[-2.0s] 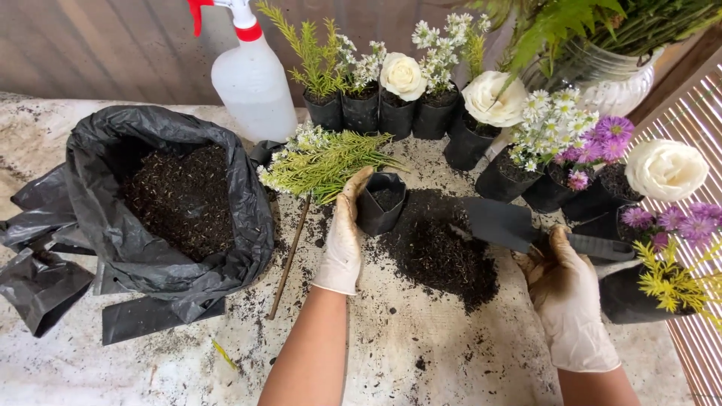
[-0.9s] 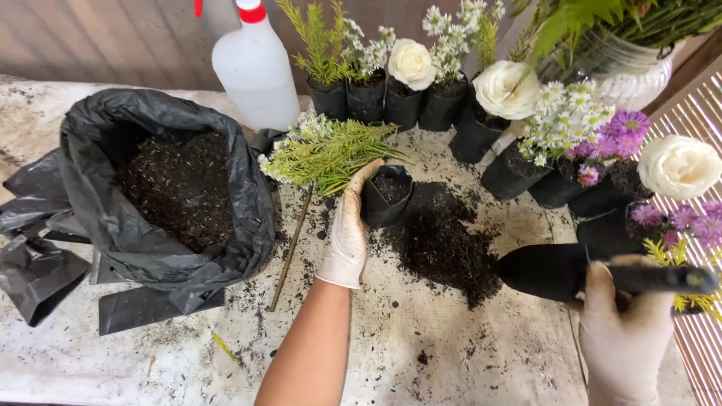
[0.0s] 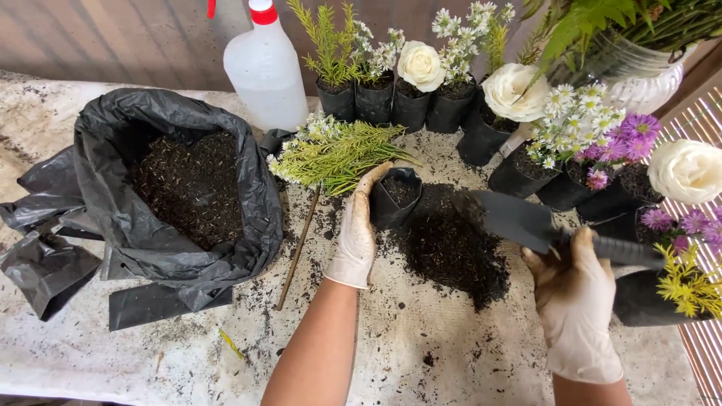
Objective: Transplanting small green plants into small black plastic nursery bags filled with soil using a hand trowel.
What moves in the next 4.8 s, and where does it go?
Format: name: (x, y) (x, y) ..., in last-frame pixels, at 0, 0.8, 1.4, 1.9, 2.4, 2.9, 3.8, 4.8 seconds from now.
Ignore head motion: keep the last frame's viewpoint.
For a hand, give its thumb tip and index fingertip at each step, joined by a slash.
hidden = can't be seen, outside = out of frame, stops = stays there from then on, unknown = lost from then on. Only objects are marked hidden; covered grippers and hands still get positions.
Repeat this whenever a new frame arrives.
black hand trowel: (553, 231) (501, 202) (551, 250) (553, 229) (438, 167) (572, 257) (543, 205) (500, 277)
thin wooden stick: (298, 249) (298, 249) (298, 249) (298, 249) (298, 249) (298, 249) (298, 249) (291, 263)
left hand: (355, 191)/(388, 165) (357, 195)/(386, 167) (360, 194)/(389, 166) (360, 194)/(390, 166) (359, 189)/(390, 166) (355, 193)/(385, 166) (359, 191)/(388, 165) (322, 193)/(315, 184)
right hand: (580, 230)/(582, 233) (543, 208)/(570, 203) (565, 255)/(571, 258) (577, 229)/(575, 232) (473, 154)/(481, 148) (601, 260)/(619, 258) (566, 206)/(570, 211) (508, 303)/(496, 286)

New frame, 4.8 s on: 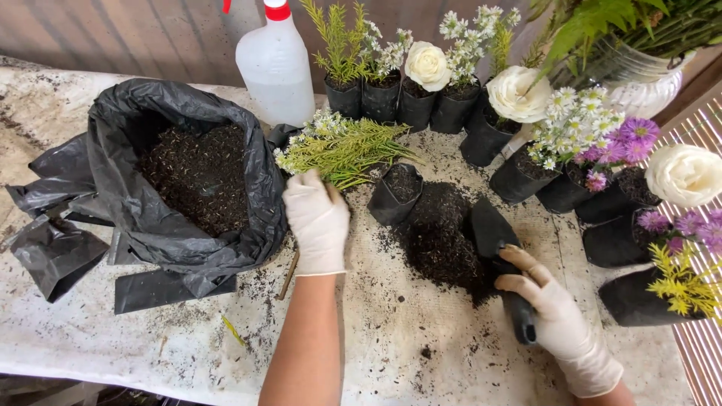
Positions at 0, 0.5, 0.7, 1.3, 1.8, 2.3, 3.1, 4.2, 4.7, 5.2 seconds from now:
black hand trowel: (504, 263) (516, 283) stops
thin wooden stick: (297, 254) (287, 259) (288, 177) (434, 173) (450, 156) (414, 173) (425, 167) (410, 164) (420, 151) (421, 141)
left hand: (329, 187)/(322, 178) (314, 191)/(306, 182) (291, 178)/(292, 161) (377, 163)/(376, 152) (393, 202)/(398, 198) (382, 197)/(390, 193) (387, 207)/(392, 201) (379, 197)/(387, 187) stops
right hand: (508, 301)/(497, 284) (525, 278)/(515, 274) (506, 279)/(499, 276) (518, 182)/(501, 174) (458, 135)/(447, 143) (421, 159)/(412, 162) (423, 157)/(416, 147) (404, 165)/(402, 158) (414, 157)/(403, 144) (427, 146)/(417, 126)

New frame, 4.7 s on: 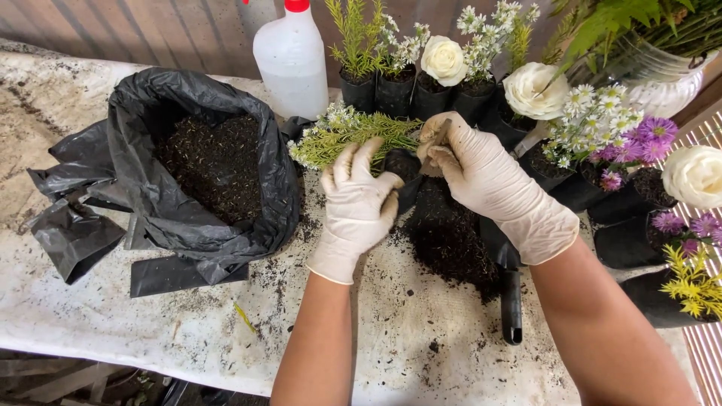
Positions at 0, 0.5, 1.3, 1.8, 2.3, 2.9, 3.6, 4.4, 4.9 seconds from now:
thin wooden stick: (434, 144) (436, 135) (445, 138) (425, 142) (423, 151) (424, 142) (426, 153) (452, 169) (374, 251)
left hand: (392, 198)/(397, 187) (388, 195)/(396, 183) (388, 187)/(394, 180) (389, 191)/(389, 185) (393, 186)/(393, 180) (381, 185)/(387, 178) (383, 184)/(390, 176) (361, 167)/(370, 148) (341, 163)/(347, 148)
right hand: (427, 151)/(416, 137) (440, 140)/(431, 120) (453, 141)/(447, 108) (428, 148)/(415, 126) (425, 156)/(418, 133) (429, 146)/(425, 125) (426, 157)/(424, 146) (514, 152)/(514, 152) (464, 280)/(452, 256)

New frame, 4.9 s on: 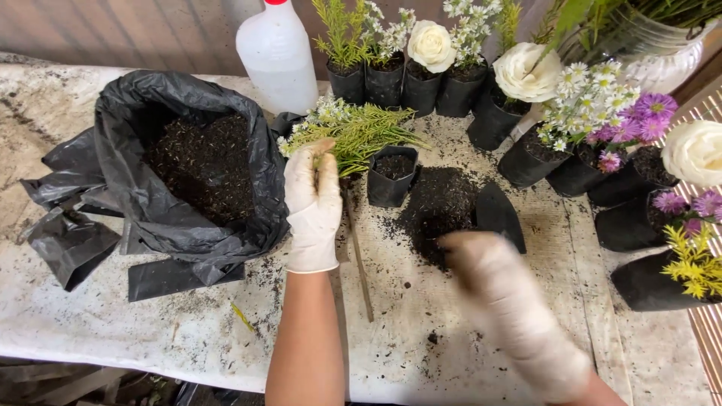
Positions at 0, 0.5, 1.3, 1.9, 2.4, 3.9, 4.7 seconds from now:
black hand trowel: (507, 239) (534, 244) (582, 272) (565, 243) (493, 155) (568, 231) (457, 111)
left hand: (329, 156)/(335, 141) (490, 289)/(492, 195) (467, 215)/(455, 157) (361, 186)/(369, 147) (362, 185)/(373, 146) (416, 188)/(388, 151) (417, 190)/(387, 151)
right hand: (460, 270)/(447, 246) (546, 286)/(527, 266) (586, 284)/(591, 275) (586, 256)/(587, 246) (499, 142)/(504, 144) (587, 223)/(588, 224) (449, 109)/(449, 110)

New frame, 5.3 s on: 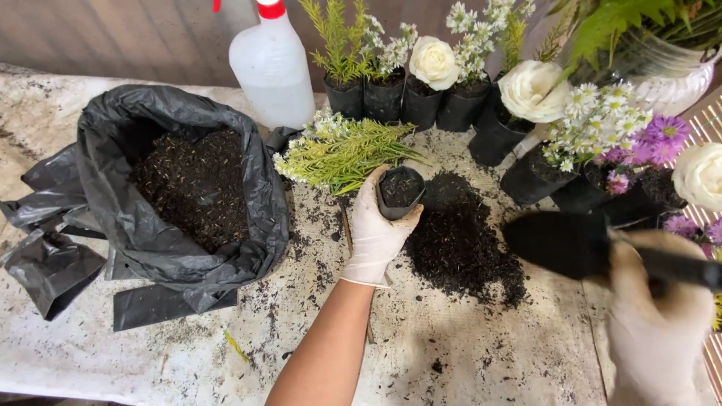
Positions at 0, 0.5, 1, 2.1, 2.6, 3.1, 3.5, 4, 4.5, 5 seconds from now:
black hand trowel: (604, 251) (577, 289) (579, 235) (516, 182) (571, 262) (581, 259) (512, 184) (468, 180) (563, 213) (562, 262)
right hand: (620, 247)/(626, 247) (602, 291)/(605, 292) (606, 228)/(604, 241) (509, 182)/(522, 168) (580, 269)/(596, 272) (609, 259)/(607, 266) (532, 174)/(540, 172) (465, 182)/(482, 165) (557, 220)/(580, 213) (571, 267)/(577, 266)

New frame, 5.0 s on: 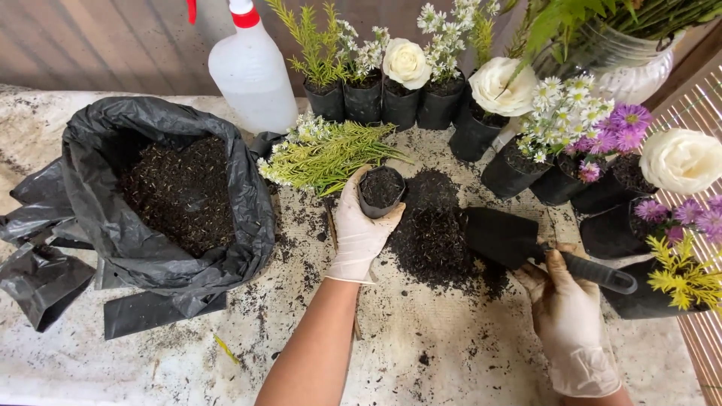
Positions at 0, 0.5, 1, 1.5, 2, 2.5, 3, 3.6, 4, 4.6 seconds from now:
black hand trowel: (538, 249) (550, 217) (452, 162) (434, 184) (585, 302) (548, 255) (473, 181) (481, 208) (509, 270) (497, 283)
thin wooden stick: (334, 237) (334, 237) (334, 237) (334, 237) (334, 237) (334, 237) (334, 237) (334, 237) (337, 274) (333, 215)
left hand: (401, 205)/(372, 167) (404, 204)/(374, 166) (405, 205)/(373, 166) (401, 207)/(371, 166) (401, 206)/(372, 167) (403, 205)/(374, 166) (403, 206)/(369, 164) (398, 217)/(362, 163) (340, 229)/(313, 218) (336, 227)/(318, 212)
right hand: (546, 254)/(553, 253) (576, 212)/(580, 217) (452, 165)/(467, 150) (444, 190)/(459, 175) (588, 312)/(608, 311) (568, 256)/(574, 258) (488, 179)/(499, 179) (482, 227)/(501, 213) (520, 320)/(507, 306) (464, 320)/(449, 313)

